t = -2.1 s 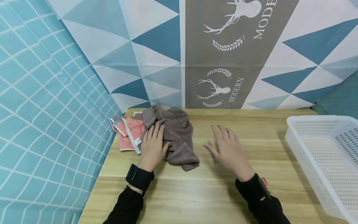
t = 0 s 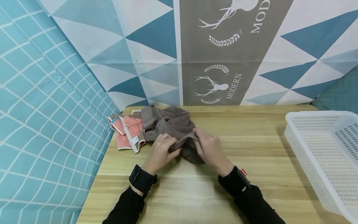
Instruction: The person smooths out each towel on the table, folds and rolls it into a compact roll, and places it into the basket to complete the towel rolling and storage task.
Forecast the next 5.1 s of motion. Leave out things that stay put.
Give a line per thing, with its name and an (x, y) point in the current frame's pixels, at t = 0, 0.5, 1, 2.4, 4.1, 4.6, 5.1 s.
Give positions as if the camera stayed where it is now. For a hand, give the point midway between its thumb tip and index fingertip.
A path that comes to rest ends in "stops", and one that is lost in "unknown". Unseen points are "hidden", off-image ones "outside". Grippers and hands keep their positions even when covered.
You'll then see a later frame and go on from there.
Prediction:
large gray-brown towel: (174, 129) (189, 130) (183, 133) (189, 135) (236, 134) (224, 153) (209, 174)
left hand: (176, 148) (158, 138) (163, 142) (172, 145) (106, 114) unknown
right hand: (191, 136) (229, 116) (193, 137) (215, 152) unknown

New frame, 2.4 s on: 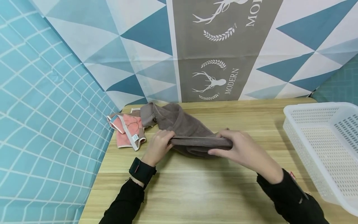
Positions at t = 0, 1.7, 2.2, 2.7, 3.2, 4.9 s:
large gray-brown towel: (186, 131) (234, 129) (222, 148) (207, 171) (201, 156) (196, 151)
left hand: (170, 141) (103, 113) unknown

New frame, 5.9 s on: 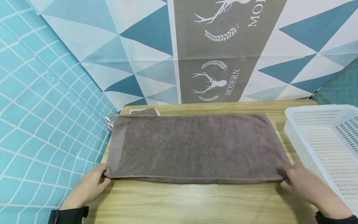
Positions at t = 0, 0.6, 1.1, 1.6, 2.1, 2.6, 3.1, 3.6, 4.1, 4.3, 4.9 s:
large gray-brown towel: (196, 148) (196, 150) (197, 147) (194, 138) (194, 135) (194, 132) stops
left hand: (102, 179) (100, 177) (96, 165) (91, 144) (96, 127) (102, 120) (109, 117) (112, 111) (109, 124) (102, 135) (107, 143)
right hand: (284, 182) (291, 174) (302, 176) (305, 151) (295, 125) (281, 112) (271, 109) (267, 109) (241, 123) (222, 136) (179, 146)

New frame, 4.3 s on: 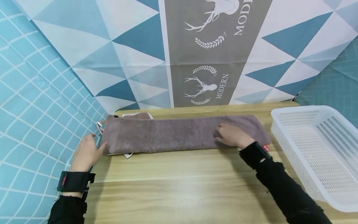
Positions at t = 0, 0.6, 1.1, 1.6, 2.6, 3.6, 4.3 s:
large gray-brown towel: (186, 134) (184, 133) (186, 133) (194, 133) (198, 133) (203, 133) (206, 134)
left hand: (94, 140) (100, 148) (104, 142) (125, 148) (123, 147) (140, 147) (139, 149)
right hand: (213, 138) (172, 148) (137, 140) (125, 138) (135, 137) (136, 131) (139, 137)

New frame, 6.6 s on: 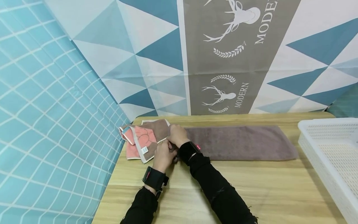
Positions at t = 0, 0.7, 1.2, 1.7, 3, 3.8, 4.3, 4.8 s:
left hand: (170, 152) (182, 146) (178, 146) (179, 147) (188, 145) (187, 147) (189, 147) (190, 146)
right hand: (166, 136) (179, 130) (175, 135) (176, 133) (186, 129) (182, 126) (190, 129) (189, 130)

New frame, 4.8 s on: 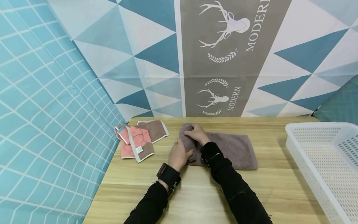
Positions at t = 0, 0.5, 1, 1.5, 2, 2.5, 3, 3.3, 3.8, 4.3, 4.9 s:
large gray-brown towel: (219, 147) (217, 145) (211, 148) (209, 149) (208, 149) (209, 148) (211, 148) (212, 148) (214, 150) (215, 151) (215, 153)
left hand: (184, 146) (188, 146) (182, 144) (189, 146) (194, 146) (194, 146) (199, 148) (201, 148) (198, 145) (201, 147) (205, 147)
right hand: (184, 130) (184, 129) (186, 126) (189, 126) (190, 129) (197, 129) (202, 127) (198, 129) (203, 130) (211, 134) (213, 136)

